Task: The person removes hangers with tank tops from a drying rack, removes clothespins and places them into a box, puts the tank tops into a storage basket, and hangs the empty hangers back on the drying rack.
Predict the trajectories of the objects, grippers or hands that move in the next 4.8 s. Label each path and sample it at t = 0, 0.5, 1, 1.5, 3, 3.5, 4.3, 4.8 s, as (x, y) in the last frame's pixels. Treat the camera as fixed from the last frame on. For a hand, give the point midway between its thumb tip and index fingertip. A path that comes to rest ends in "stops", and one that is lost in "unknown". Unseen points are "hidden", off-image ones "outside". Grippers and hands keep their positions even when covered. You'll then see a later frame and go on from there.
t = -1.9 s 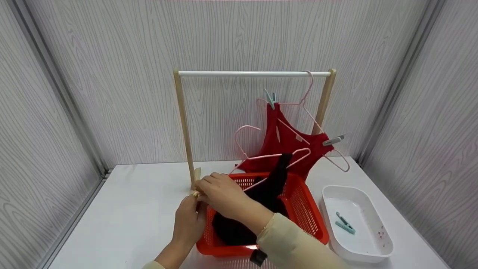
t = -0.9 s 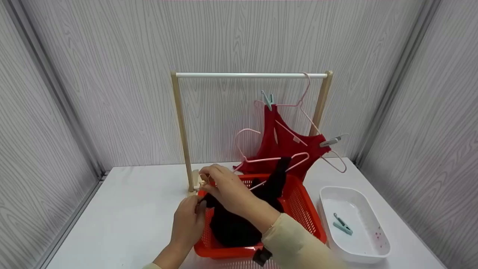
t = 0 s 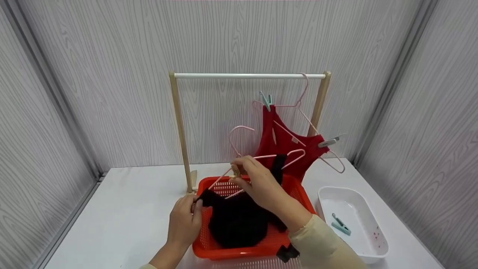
beige clothespin: (235, 173) (269, 166) (310, 164) (350, 170) (355, 203) (351, 210) (346, 221) (350, 228)
right hand: (228, 169) (262, 164) (302, 162) (342, 165) (351, 200) unknown

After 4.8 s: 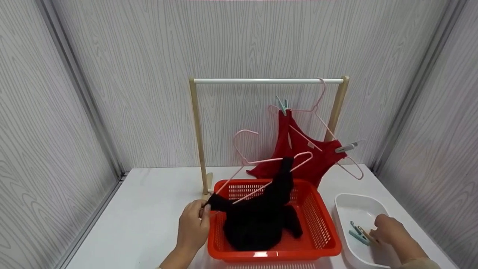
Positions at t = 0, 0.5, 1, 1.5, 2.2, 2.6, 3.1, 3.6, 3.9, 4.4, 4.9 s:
right hand: (370, 227) (379, 213) (377, 199) (361, 186) (329, 169) (312, 163) (294, 160) (294, 164) (297, 162) (308, 157) (315, 158)

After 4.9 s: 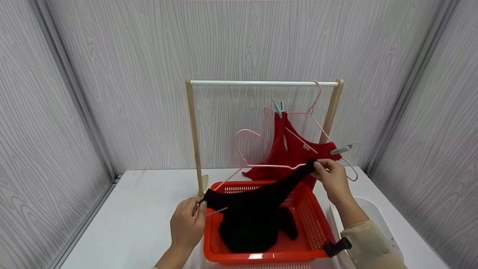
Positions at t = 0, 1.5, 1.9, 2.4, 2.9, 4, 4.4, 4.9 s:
right hand: (310, 160) (297, 173) (287, 182) (280, 195) (278, 201) (290, 165) (280, 159) (279, 165)

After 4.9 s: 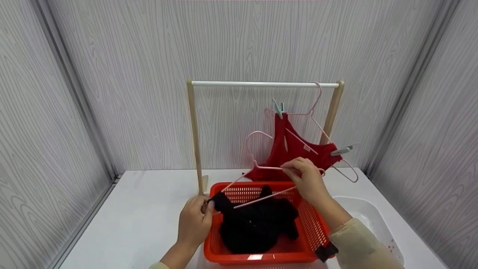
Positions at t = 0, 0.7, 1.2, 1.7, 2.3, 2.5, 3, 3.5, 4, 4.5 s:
pink wire hanger: (261, 182) (265, 181) (267, 180) (273, 177) (281, 173) (283, 171) (284, 168) (282, 169) (280, 172) (280, 173)
left hand: (210, 198) (214, 192) (219, 190) (213, 189) (203, 190) (203, 191) (213, 195) (224, 202) (231, 216) (235, 222)
right hand: (279, 166) (285, 167) (289, 166) (295, 164) (304, 161) (307, 160) (307, 159) (306, 160) (304, 162) (303, 163)

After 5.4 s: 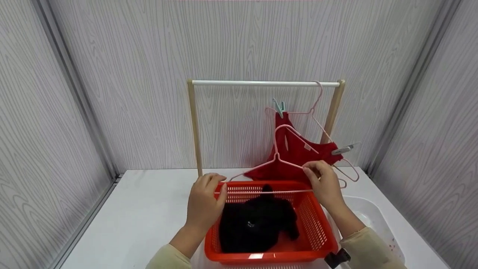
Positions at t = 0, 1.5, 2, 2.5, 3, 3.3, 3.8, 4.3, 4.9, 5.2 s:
pink wire hanger: (277, 175) (273, 172) (270, 169) (268, 168) (267, 167) (265, 164) (253, 152) (236, 131) (220, 118) (218, 118)
left hand: (224, 178) (220, 177) (218, 176) (216, 175) (214, 175) (212, 174) (203, 168) (191, 158) (186, 150) (186, 149)
right hand: (301, 165) (304, 166) (307, 181) (310, 193) (309, 198) stops

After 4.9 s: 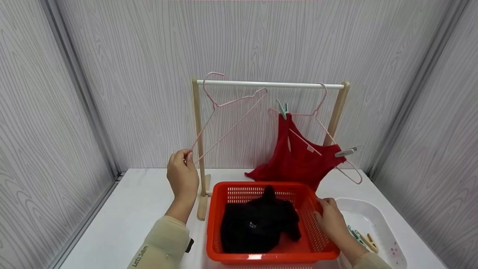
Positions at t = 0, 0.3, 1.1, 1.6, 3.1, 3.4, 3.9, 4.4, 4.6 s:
pink wire hanger: (223, 118) (222, 118) (217, 123) (216, 125) (212, 127) stops
left hand: (189, 149) (189, 148) (188, 153) (185, 154) (220, 146) (243, 145) (285, 150) (319, 163) (328, 168)

